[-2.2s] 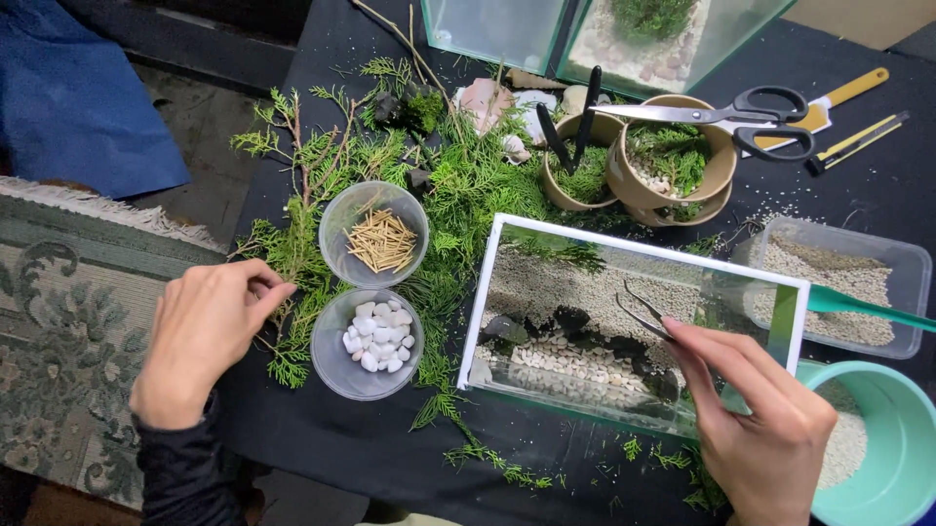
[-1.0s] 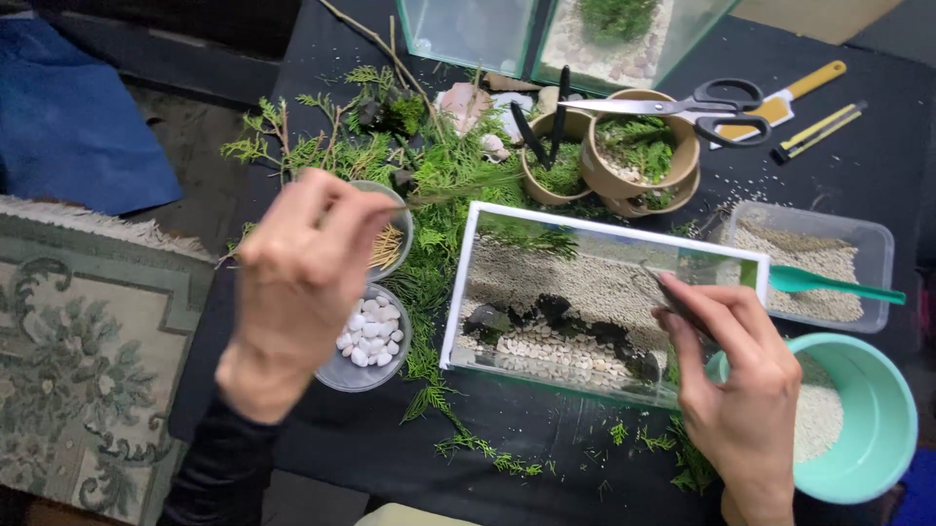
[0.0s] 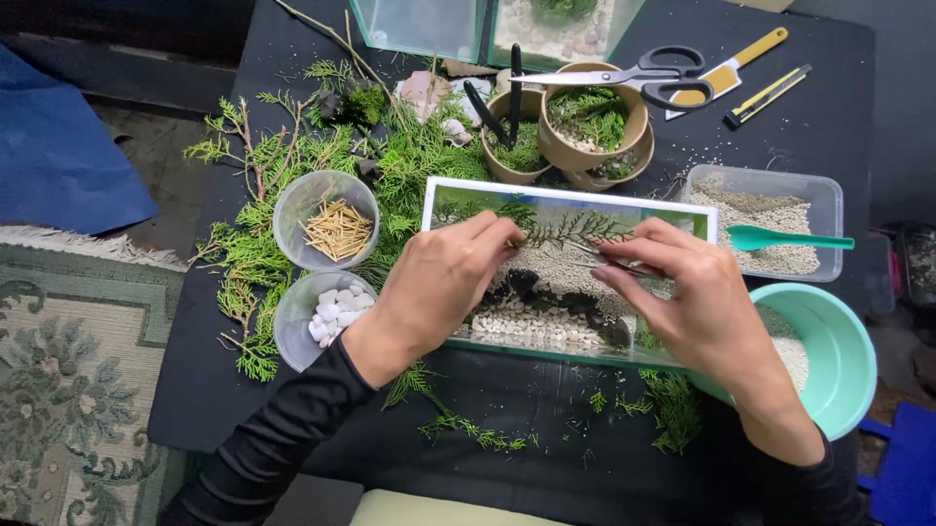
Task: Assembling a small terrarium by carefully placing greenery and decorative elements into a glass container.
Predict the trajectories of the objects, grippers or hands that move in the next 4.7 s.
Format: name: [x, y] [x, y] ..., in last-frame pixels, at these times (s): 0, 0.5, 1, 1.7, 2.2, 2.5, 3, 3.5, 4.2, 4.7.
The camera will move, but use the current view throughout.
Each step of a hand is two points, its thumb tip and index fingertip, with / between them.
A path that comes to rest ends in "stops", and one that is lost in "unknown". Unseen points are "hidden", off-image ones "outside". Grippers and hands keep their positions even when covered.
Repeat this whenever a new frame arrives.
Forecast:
curved metal tweezers: [608, 260] [609, 265] [601, 263] [609, 253] [590, 250] [579, 244] [576, 238] [578, 241] [583, 239] [605, 269]
green cypress sprig: [570, 231] [566, 243] [571, 249] [569, 242] [553, 237] [547, 237] [546, 235] [547, 237] [555, 233] [586, 253]
left hand: [512, 254]/[515, 240] [508, 253]/[513, 237] [506, 252]/[508, 245] [512, 252]/[507, 243] [482, 287]/[485, 275] [492, 275]/[483, 278] [492, 266]/[476, 282] [491, 266]/[473, 284] [485, 260]/[484, 272] [518, 258]/[508, 259]
right hand: [594, 276]/[594, 246] [588, 279]/[605, 264] [583, 274]/[600, 273] [601, 260]/[608, 258] [596, 250]/[584, 244] [604, 246]/[590, 251] [593, 245]/[583, 243] [594, 244]/[588, 249] [603, 240]/[600, 262] [604, 285]/[599, 265]

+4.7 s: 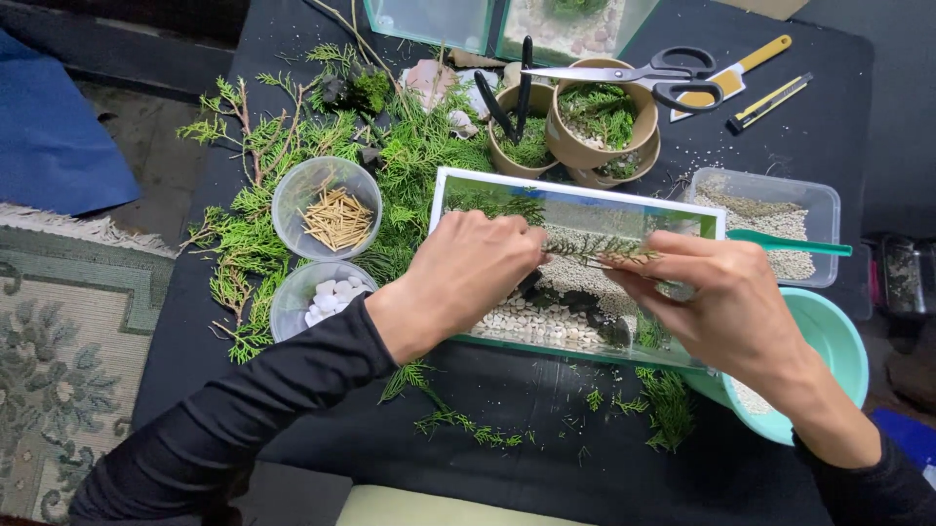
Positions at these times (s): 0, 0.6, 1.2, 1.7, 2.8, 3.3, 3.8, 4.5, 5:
curved metal tweezers: [614, 266] [614, 265] [609, 260] [581, 255] [580, 233] [592, 226] [586, 218] stops
green cypress sprig: [594, 250] [594, 258] [578, 254] [555, 245] [553, 232] [554, 227] [546, 224] [544, 220] [541, 215]
left hand: [524, 253]/[513, 254] [517, 257]/[514, 255] [479, 247]/[486, 257] [490, 269]/[469, 273] [482, 245]/[480, 259] stops
right hand: [613, 282]/[608, 262] [612, 280]/[599, 253] [622, 266]/[604, 250] [597, 254]/[589, 254] [604, 245]/[601, 253] [603, 239]/[606, 255] [596, 238]/[595, 253] [601, 240]/[593, 251] [603, 244]/[591, 253]

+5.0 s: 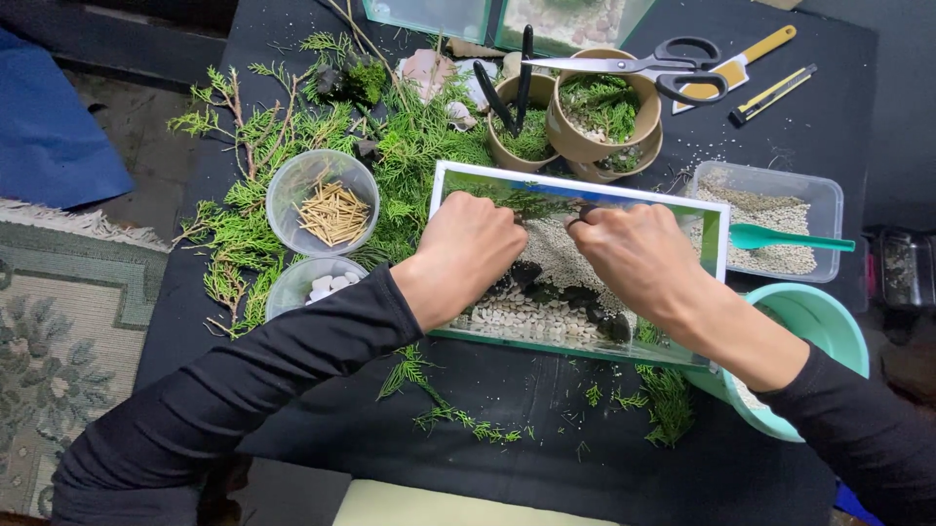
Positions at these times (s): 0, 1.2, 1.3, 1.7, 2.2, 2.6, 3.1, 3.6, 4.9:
left hand: [482, 239]/[481, 248] [503, 223]/[503, 230] [502, 224]/[500, 230] [498, 225]/[500, 223] [496, 222]/[506, 220] [495, 222]/[513, 215] [497, 221]/[517, 212] [495, 223]/[512, 218] [495, 207]/[522, 203]

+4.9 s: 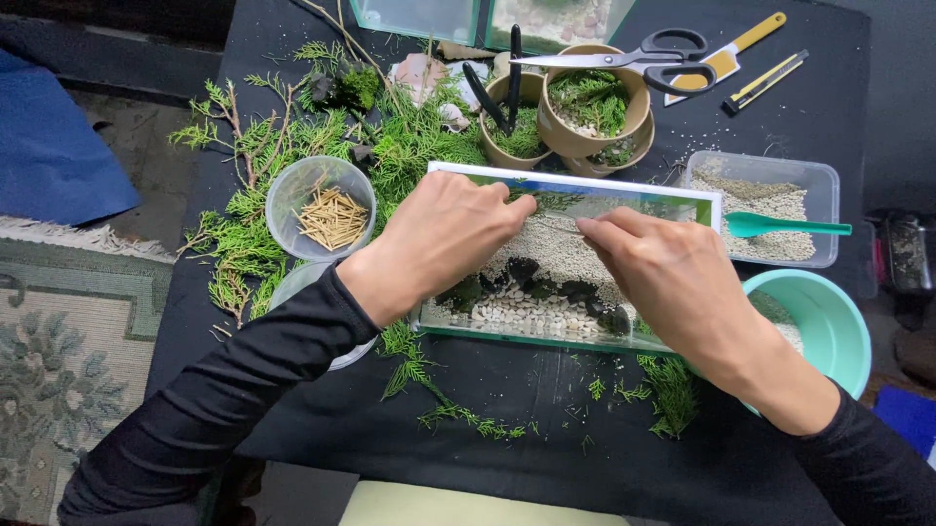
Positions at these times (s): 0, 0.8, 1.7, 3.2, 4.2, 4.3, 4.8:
curved metal tweezers: [573, 224] [588, 224] [545, 242] [578, 210] [590, 233] [602, 233] [609, 246]
left hand: [487, 204]/[514, 199] [494, 206]/[489, 210] [501, 216]/[504, 220] [495, 216]/[512, 213] [499, 216]/[518, 214] [510, 229]/[496, 226] [381, 164]/[383, 142]
right hand: [602, 235]/[583, 237] [608, 238]/[603, 226] [586, 249]/[577, 262] [609, 231]/[590, 247] [631, 243]/[615, 247] [635, 248]/[619, 246] [634, 274]/[629, 252]

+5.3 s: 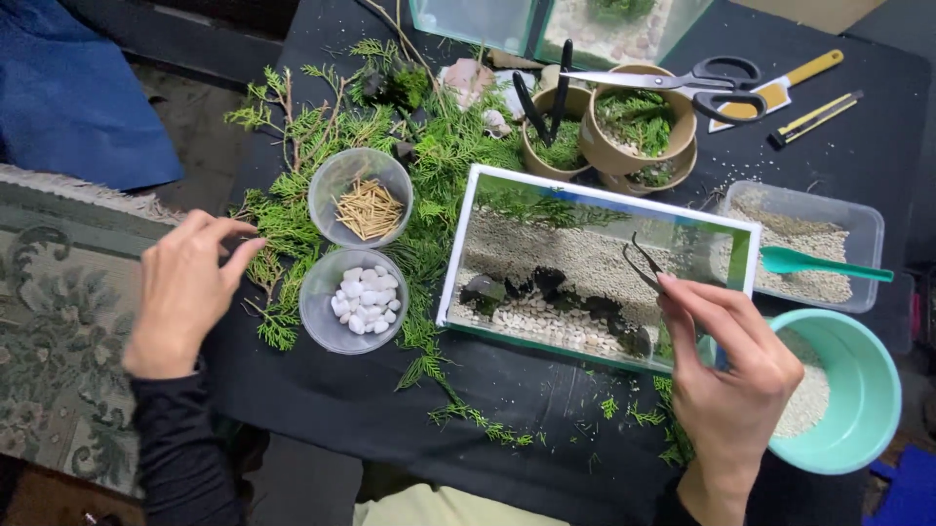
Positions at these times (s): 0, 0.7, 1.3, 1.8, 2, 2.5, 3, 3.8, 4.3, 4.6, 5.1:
curved metal tweezers: [646, 267] [651, 269] [649, 269] [658, 268] [685, 271] [701, 271] [697, 257] [682, 257] [679, 262] [676, 266] [728, 273]
green cypress sprig: [272, 222] [279, 227] [282, 216] [286, 195] [327, 149] [582, 204] [616, 232] [588, 229] [595, 228] [593, 225] [598, 215]
left hand: [263, 249]/[249, 231] [268, 254]/[260, 241] [251, 232]/[245, 232] [251, 205]/[251, 191] [294, 176]/[291, 163] [526, 195]/[540, 187] [564, 236]/[576, 238] [551, 228]/[545, 245] [559, 241]/[557, 220] [545, 232]/[552, 224] [545, 224]/[543, 222]
right hand: [666, 295]/[663, 278] [670, 294]/[669, 281] [668, 296]/[666, 283] [674, 296]/[676, 275] [693, 299]/[721, 253] [686, 289]/[690, 263] [643, 263]/[636, 247] [633, 258]/[627, 250] [657, 261]/[639, 248] [646, 259]/[641, 242] [691, 259]/[698, 231]

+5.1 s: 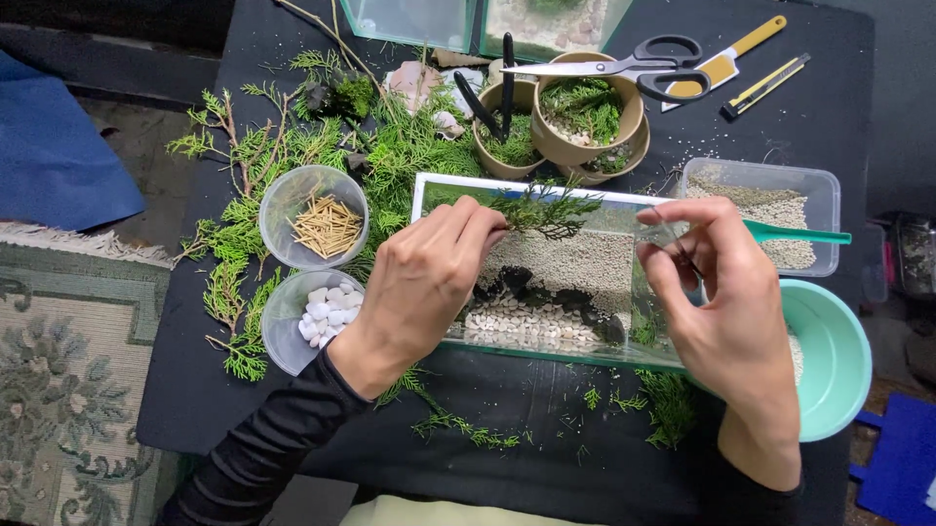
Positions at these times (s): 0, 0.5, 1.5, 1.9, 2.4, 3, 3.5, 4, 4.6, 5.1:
curved metal tweezers: [680, 259] [612, 264] [632, 260] [611, 267] [596, 288] [602, 259] [589, 238] [587, 236] [594, 225] [589, 223]
green cypress sprig: [547, 213] [550, 218] [567, 231] [561, 237] [547, 257] [556, 239] [546, 225] stops
left hand: [495, 228]/[493, 225] [489, 227]/[497, 227] [512, 243]/[501, 232] [506, 259]/[496, 242] [525, 268]/[505, 256] [475, 260]/[487, 256] [475, 248]/[500, 243] stops
right hand: [644, 248]/[647, 219] [599, 273]/[588, 236] [624, 268]/[619, 246] [601, 272]/[608, 275] [584, 293]/[579, 283] [608, 258]/[619, 280] [612, 259]/[612, 275] [619, 257]/[610, 267] [611, 250]/[605, 269] [605, 244]/[607, 266]

